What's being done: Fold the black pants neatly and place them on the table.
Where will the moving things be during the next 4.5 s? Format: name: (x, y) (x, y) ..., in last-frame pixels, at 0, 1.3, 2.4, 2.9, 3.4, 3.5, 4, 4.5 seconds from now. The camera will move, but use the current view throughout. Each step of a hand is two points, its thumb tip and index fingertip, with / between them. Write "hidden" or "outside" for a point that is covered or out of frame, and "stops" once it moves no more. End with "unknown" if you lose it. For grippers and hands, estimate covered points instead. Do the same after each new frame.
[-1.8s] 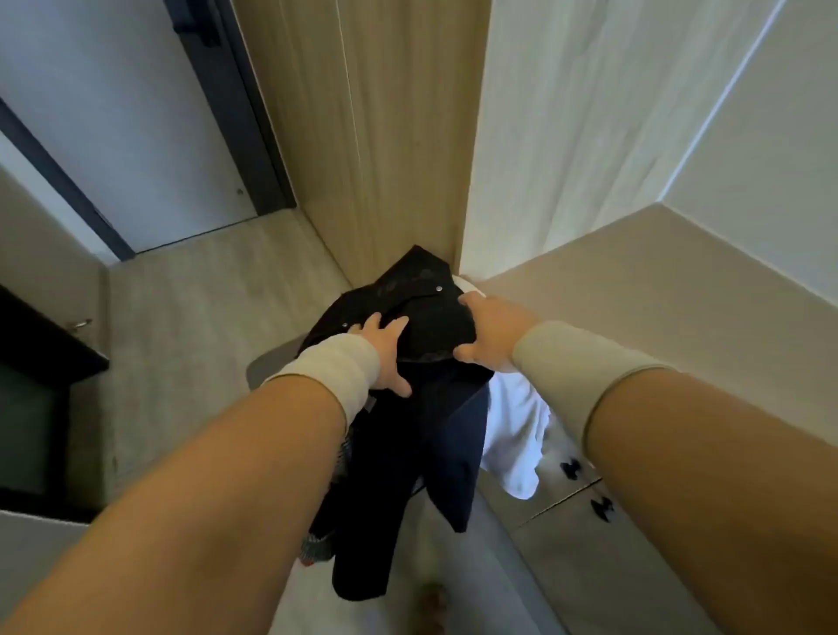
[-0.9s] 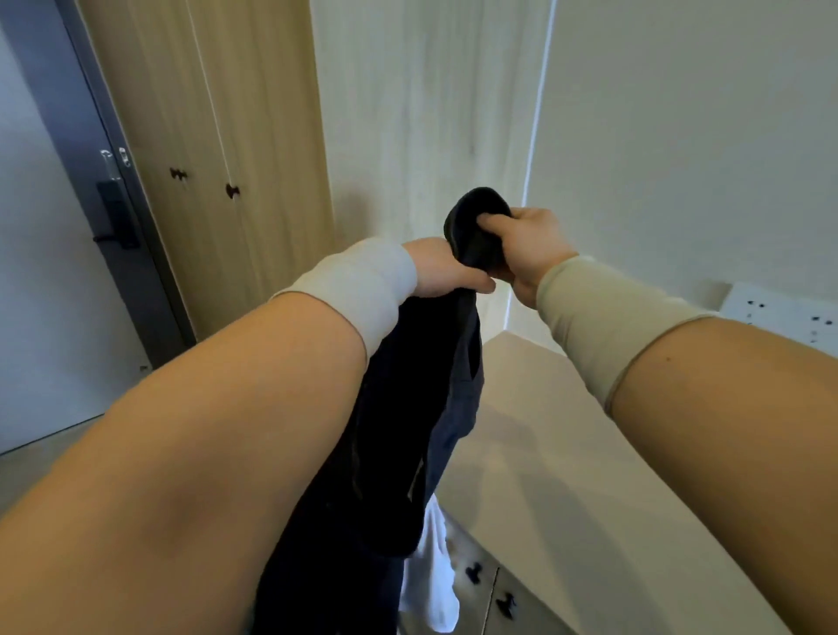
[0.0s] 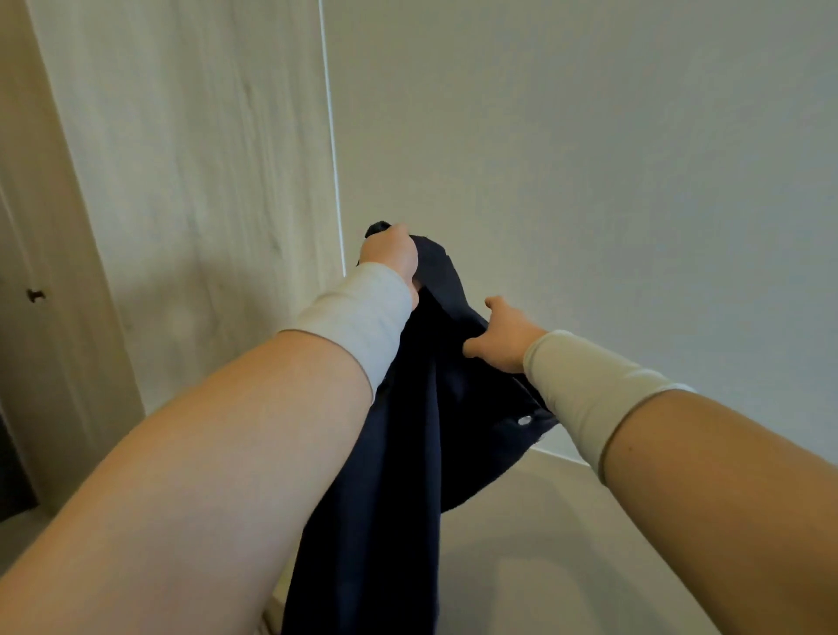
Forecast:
black pants: (406, 445) (435, 467) (397, 446) (330, 457) (295, 452) (306, 448) (357, 435) (372, 417)
left hand: (404, 233)/(413, 237) (393, 287)/(394, 300) (363, 288)/(375, 272) (265, 268)/(285, 249) (259, 269)/(274, 257) (251, 259)/(266, 247) (303, 259)/(303, 256) (335, 240)/(342, 258)
right hand: (463, 349)/(486, 307) (437, 302)/(469, 309) (395, 313)/(398, 324) (411, 374)/(437, 377) (337, 374)/(367, 370) (336, 354)/(356, 349) (431, 309)/(435, 313) (435, 242)/(436, 255)

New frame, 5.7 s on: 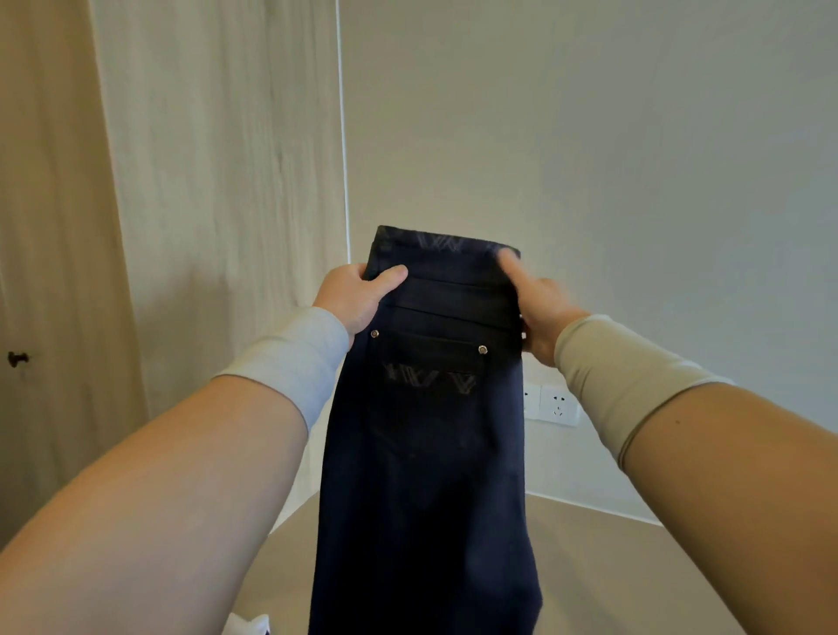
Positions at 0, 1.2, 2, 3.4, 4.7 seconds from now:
black pants: (426, 458) (487, 489) (484, 501) (424, 632) outside
left hand: (407, 268)/(404, 281) (433, 310)/(411, 325) (415, 347)/(405, 361) (374, 538)/(357, 530) outside
right hand: (489, 257)/(480, 286) (528, 366)/(537, 361) (510, 383)/(508, 388) (444, 562)/(445, 533) outside

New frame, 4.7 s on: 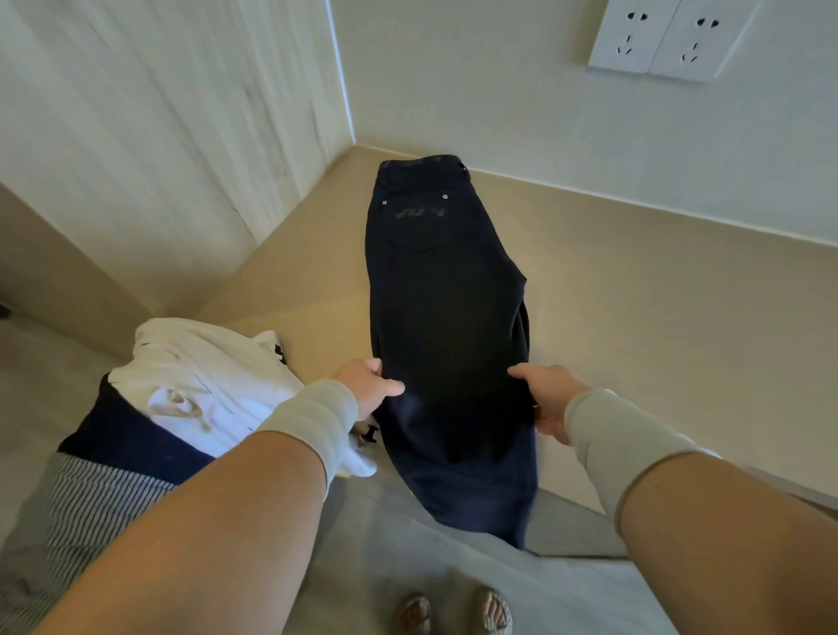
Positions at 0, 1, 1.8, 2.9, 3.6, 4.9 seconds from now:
black pants: (452, 347) (479, 245) outside (497, 292) (484, 288) (506, 271)
left hand: (401, 387)/(395, 390) outside unknown
right hand: (507, 370)/(508, 384) outside unknown

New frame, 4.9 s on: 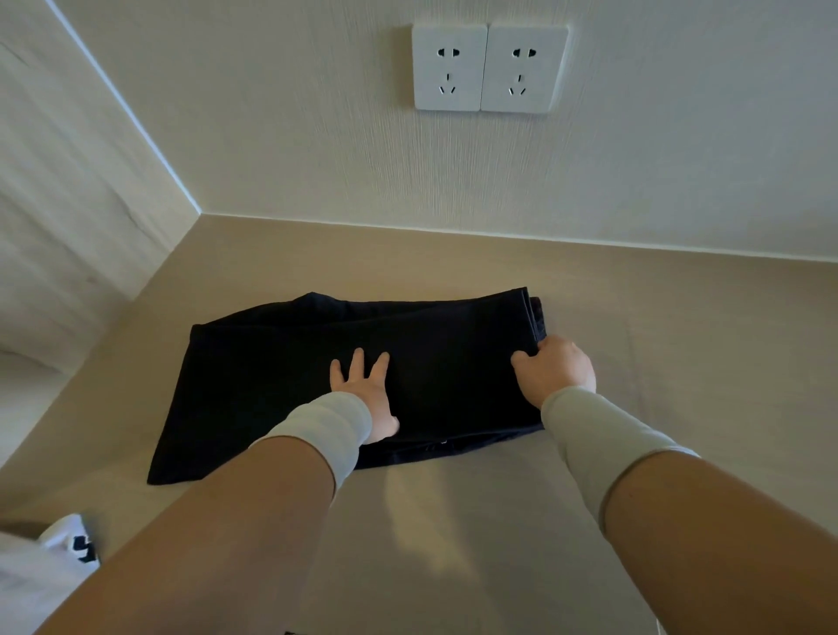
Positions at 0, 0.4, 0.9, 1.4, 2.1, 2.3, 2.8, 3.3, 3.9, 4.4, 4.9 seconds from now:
black pants: (360, 373) (363, 371) (364, 380) (358, 371) (358, 371) (358, 371) (324, 373) (354, 366) (481, 348) (486, 332) (490, 338)
left hand: (390, 418)/(381, 349) (404, 385)/(380, 351) (424, 377)/(393, 340) (422, 376)/(396, 341) (307, 357)/(300, 324) (267, 353)/(256, 322) (203, 387)/(187, 401) (410, 253)/(402, 271) (481, 361)/(479, 332) (498, 349)/(501, 319) (501, 376)/(507, 345)
right hand: (523, 354)/(535, 360) (510, 342)/(514, 343) (537, 346)/(544, 351) (519, 352)/(533, 305) (329, 360)/(350, 323) (310, 364)/(336, 325) (274, 396)/(305, 356) (445, 232)/(417, 285) (568, 342)/(564, 346) (573, 350)/(573, 362) (535, 355)/(541, 361)

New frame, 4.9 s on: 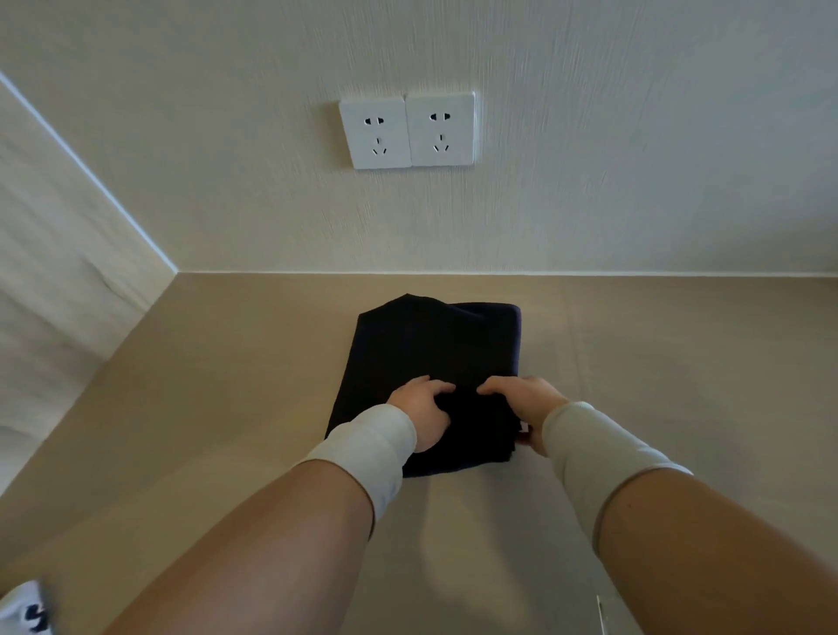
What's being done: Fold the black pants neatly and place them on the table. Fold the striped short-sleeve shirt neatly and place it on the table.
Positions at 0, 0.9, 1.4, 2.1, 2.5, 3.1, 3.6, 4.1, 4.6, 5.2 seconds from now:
black pants: (429, 377) (289, 440) (281, 444) (210, 380) (163, 338) (162, 318) (166, 327) stops
left hand: (447, 413)/(455, 381) (219, 455)/(233, 407) (268, 452)/(263, 407) (219, 386)/(220, 359) (164, 349)/(158, 340) (182, 379)/(171, 318) (180, 367)/(161, 327) (153, 372)/(151, 340) outside outside
right hand: (477, 391)/(487, 395) (382, 394)/(385, 393) (358, 439)/(367, 399) (274, 361)/(274, 336) (209, 362)/(230, 338) (189, 347)/(209, 317) (183, 373)/(210, 323) (186, 383)/(198, 347) (7, 554)/(27, 475) outside

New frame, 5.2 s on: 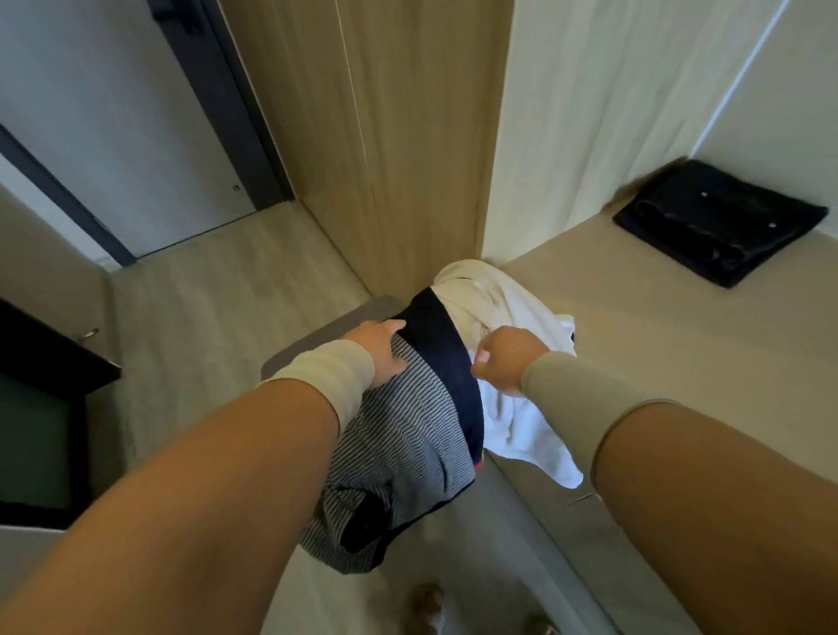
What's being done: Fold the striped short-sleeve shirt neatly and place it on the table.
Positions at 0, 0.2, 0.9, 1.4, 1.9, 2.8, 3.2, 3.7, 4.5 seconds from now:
striped short-sleeve shirt: (393, 452) (397, 457) (390, 458) (382, 423) (562, 279) outside outside outside outside
left hand: (404, 359)/(400, 319) (388, 371)/(399, 331) (364, 357)/(388, 324) (375, 322)/(373, 321) (592, 115)/(594, 131) unknown
right hand: (480, 363)/(486, 373) (433, 376)/(429, 364) (416, 380)/(426, 372) (394, 261)/(391, 278) (634, 214)/(630, 227) unknown

